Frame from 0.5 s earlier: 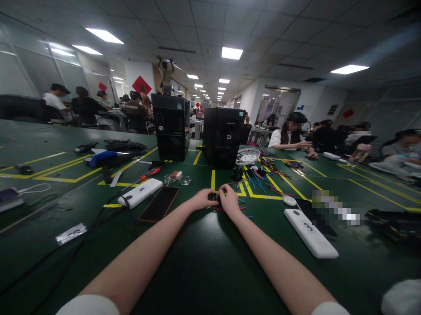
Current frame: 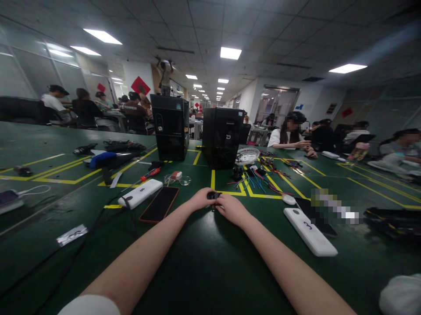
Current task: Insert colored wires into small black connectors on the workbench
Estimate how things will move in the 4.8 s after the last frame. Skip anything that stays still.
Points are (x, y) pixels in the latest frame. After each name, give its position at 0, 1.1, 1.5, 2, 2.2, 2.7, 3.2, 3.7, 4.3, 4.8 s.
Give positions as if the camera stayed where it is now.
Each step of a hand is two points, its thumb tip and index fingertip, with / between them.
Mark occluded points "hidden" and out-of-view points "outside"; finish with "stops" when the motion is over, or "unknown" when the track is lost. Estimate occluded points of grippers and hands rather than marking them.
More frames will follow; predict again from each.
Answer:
black connector socket with colored wires: (216, 199) (221, 201) (222, 200) (223, 199) (223, 198) (223, 198) (268, 199) (275, 206) stops
small black relay block: (210, 196) (213, 195) (214, 197) (214, 196) (213, 196) (214, 196) (265, 201) stops
right hand: (217, 206)/(217, 206) (233, 210)/(230, 209) (230, 203)/(228, 201) (226, 202)/(227, 196) (224, 200)/(224, 192) (226, 200)/(228, 198) (268, 201)/(272, 201) (278, 192)/(277, 193) (273, 198)/(271, 195) (272, 199)/(269, 197)

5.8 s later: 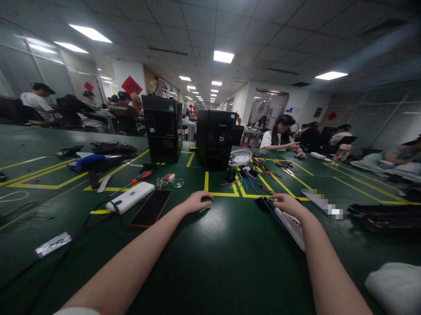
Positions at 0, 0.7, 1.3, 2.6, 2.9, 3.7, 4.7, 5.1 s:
black connector socket with colored wires: (265, 205) (265, 204) (265, 204) (254, 202) (215, 202) (210, 201) (208, 206) (214, 203)
small black relay block: (260, 202) (260, 202) (260, 202) (250, 202) (211, 202) (205, 200) stops
left hand: (211, 203)/(214, 200) (211, 203)/(214, 199) (211, 203)/(214, 199) (212, 205)/(214, 198) (211, 210)/(213, 190) (212, 208)/(214, 198) (210, 203)/(211, 197) (211, 205)/(211, 196)
right hand: (274, 205)/(268, 200) (271, 207)/(267, 208) (275, 198)/(270, 197) (253, 203)/(253, 199) (217, 206)/(212, 196) (212, 203)/(209, 201) (210, 206)/(210, 205) (217, 198)/(216, 198)

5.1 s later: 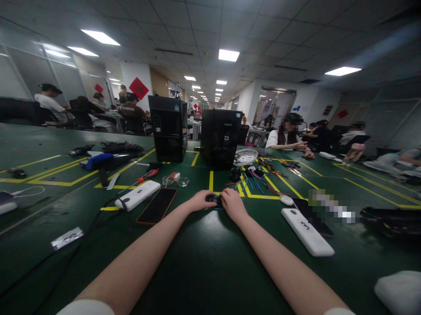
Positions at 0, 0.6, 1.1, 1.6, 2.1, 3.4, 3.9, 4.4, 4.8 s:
right hand: (222, 198)/(221, 198) (224, 196)/(221, 196) (215, 207)/(215, 206) (216, 194)/(214, 195) (220, 191)/(217, 191) (223, 212)/(220, 210) (222, 208)/(219, 208) (219, 199)/(221, 196) (222, 207)/(221, 199)

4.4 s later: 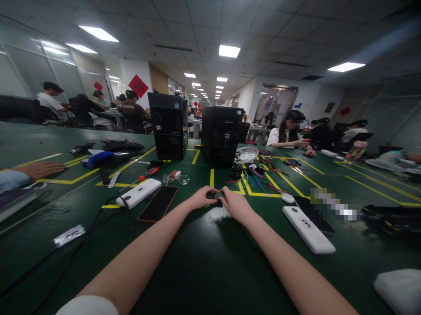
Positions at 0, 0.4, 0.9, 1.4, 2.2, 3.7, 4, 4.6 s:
black connector socket with colored wires: (218, 198) (220, 198) (263, 200) (273, 203) stops
small black relay block: (210, 195) (212, 195) (259, 199) (268, 201) stops
right hand: (220, 197)/(222, 194) (223, 205)/(222, 197) (267, 201)/(266, 198) (270, 193)/(275, 193) (274, 196)/(271, 194) (282, 198)/(278, 197) (281, 200)/(277, 200) (283, 192)/(279, 194)

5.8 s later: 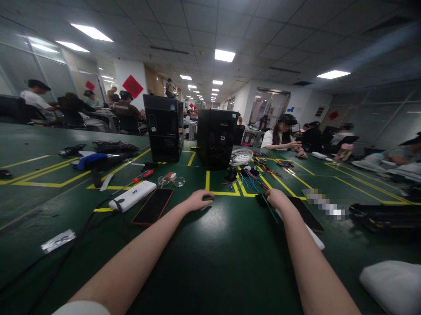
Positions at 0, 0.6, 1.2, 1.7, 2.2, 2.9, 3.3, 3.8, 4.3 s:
black connector socket with colored wires: (263, 199) (212, 201) stops
small black relay block: (259, 198) (205, 199) stops
right hand: (270, 199)/(265, 199) (215, 204)/(209, 199) (216, 204)/(210, 197) (217, 202)/(212, 197) (215, 204)/(210, 196) (216, 204)/(211, 198) (217, 204)/(211, 198) (216, 204)/(211, 198) (213, 199)/(210, 199)

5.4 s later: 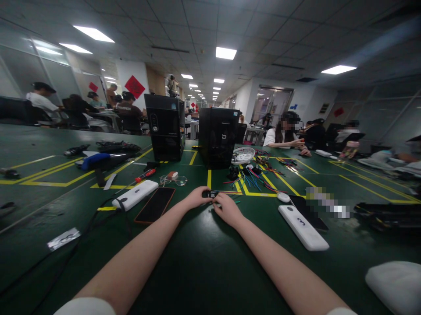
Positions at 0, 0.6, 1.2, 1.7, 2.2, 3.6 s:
right hand: (215, 205)/(213, 205) (223, 197)/(220, 197) (224, 195)/(221, 197) (226, 193)/(223, 194) (215, 204)/(212, 203) (212, 203)/(209, 203)

